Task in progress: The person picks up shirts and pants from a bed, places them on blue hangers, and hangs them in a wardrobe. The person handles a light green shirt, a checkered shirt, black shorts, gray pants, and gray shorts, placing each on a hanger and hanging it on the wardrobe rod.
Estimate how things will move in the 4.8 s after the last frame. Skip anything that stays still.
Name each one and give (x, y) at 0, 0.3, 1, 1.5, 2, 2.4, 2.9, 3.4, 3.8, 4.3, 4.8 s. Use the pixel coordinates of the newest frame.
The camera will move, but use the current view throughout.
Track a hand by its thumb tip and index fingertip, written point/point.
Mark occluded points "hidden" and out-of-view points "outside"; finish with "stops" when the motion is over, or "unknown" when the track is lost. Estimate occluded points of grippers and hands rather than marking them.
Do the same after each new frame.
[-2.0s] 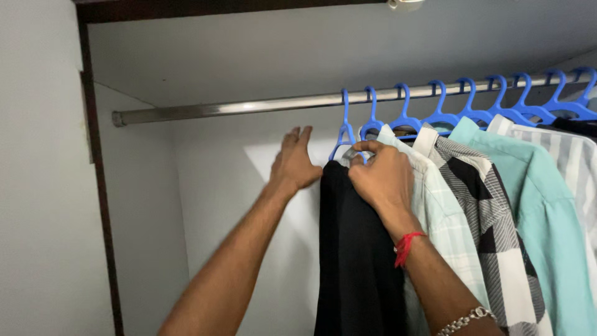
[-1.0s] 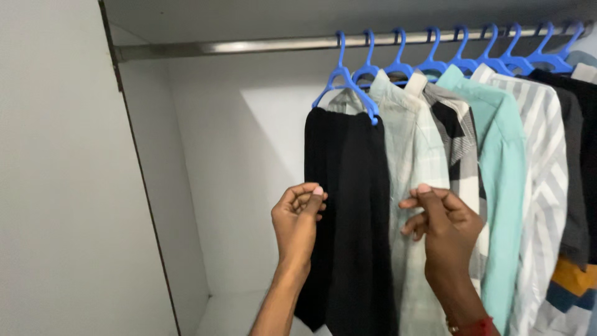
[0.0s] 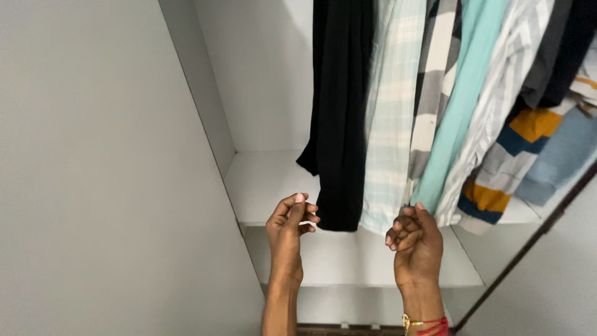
left hand: (302, 197)/(311, 199) (284, 255)/(295, 255) outside outside unknown
right hand: (420, 205)/(408, 216) (429, 284)/(413, 289) outside unknown

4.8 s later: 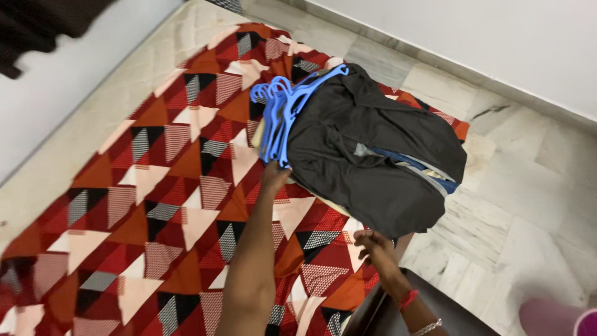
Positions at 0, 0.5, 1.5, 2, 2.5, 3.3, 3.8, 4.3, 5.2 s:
dark gray pants on a blue hanger: (366, 142) (367, 142) (360, 177) (335, 248) (320, 313) outside outside outside outside
left hand: (291, 168)/(284, 166) (303, 160)/(301, 167) (317, 238)/(298, 248) outside outside unknown
right hand: (361, 238)/(356, 238) (384, 263)/(380, 263) (371, 225)/(371, 220) (389, 203)/(402, 161) outside/(406, 279) outside outside outside outside

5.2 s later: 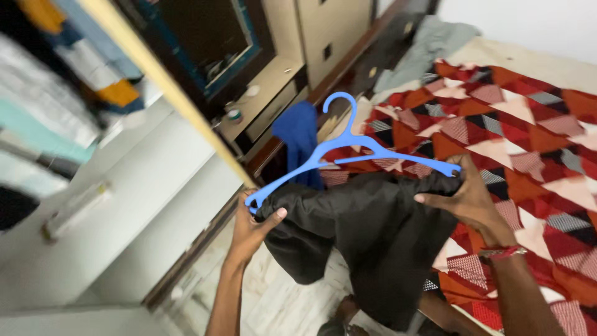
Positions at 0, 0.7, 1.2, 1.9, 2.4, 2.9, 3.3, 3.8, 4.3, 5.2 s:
dark gray pants on a blue hanger: (359, 224) (265, 253) (192, 301) (79, 297) (29, 229) outside outside outside outside outside
left hand: (283, 209)/(263, 196) (171, 330)/(156, 334) outside outside outside outside outside outside outside outside
right hand: (418, 196)/(442, 169) (305, 186)/(295, 169) (224, 216)/(208, 199) (50, 250)/(30, 236) outside outside outside outside outside outside

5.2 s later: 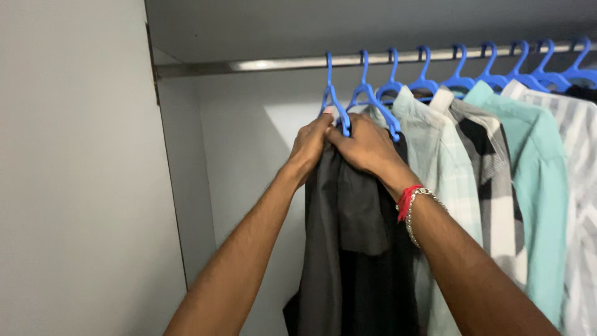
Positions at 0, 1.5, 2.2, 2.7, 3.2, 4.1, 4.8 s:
dark gray pants on a blue hanger: (336, 219) outside outside outside outside hidden hidden
left hand: (329, 112)/(336, 121) outside outside unknown
right hand: (330, 133)/(341, 123) outside unknown

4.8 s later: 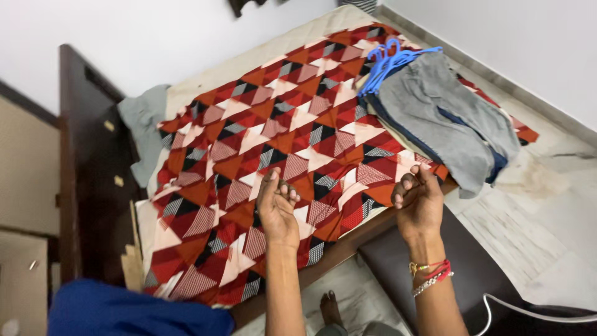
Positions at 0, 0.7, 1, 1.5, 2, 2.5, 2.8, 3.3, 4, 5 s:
light gray jeans on a blue hanger: (443, 112) (443, 112) (443, 112) (443, 112) (436, 103) (440, 100) (441, 84) (438, 118) (389, 138) (385, 127)
left hand: (272, 176)/(277, 172) (357, 108)/(359, 109) (369, 99)/(370, 101) (382, 87)/(380, 88) (389, 85)/(376, 74) (399, 83)/(392, 85) (407, 60)/(399, 66) (411, 68)/(401, 80) (352, 82)/(348, 95) (353, 104)/(345, 114)
right hand: (425, 165)/(415, 172) (449, 120)/(439, 127) (442, 118)/(434, 124) (436, 110)/(431, 114) (442, 140)/(435, 144) (445, 145)/(439, 150) (454, 112)/(448, 116) (483, 78)/(511, 40) (455, 108)/(457, 93) (444, 60)/(457, 45)

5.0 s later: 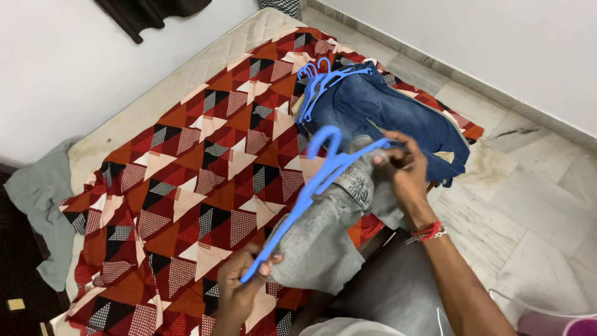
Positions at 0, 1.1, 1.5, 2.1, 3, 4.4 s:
light gray jeans on a blue hanger: (326, 219) (350, 194) (330, 191) (289, 254) outside outside
left hand: (268, 263)/(262, 274) (281, 229)/(246, 204) (239, 229)/(195, 217) outside outside unknown
right hand: (374, 157)/(385, 134) (423, 139)/(440, 140) (427, 145)/(455, 106) (378, 189)/(393, 118) outside unknown

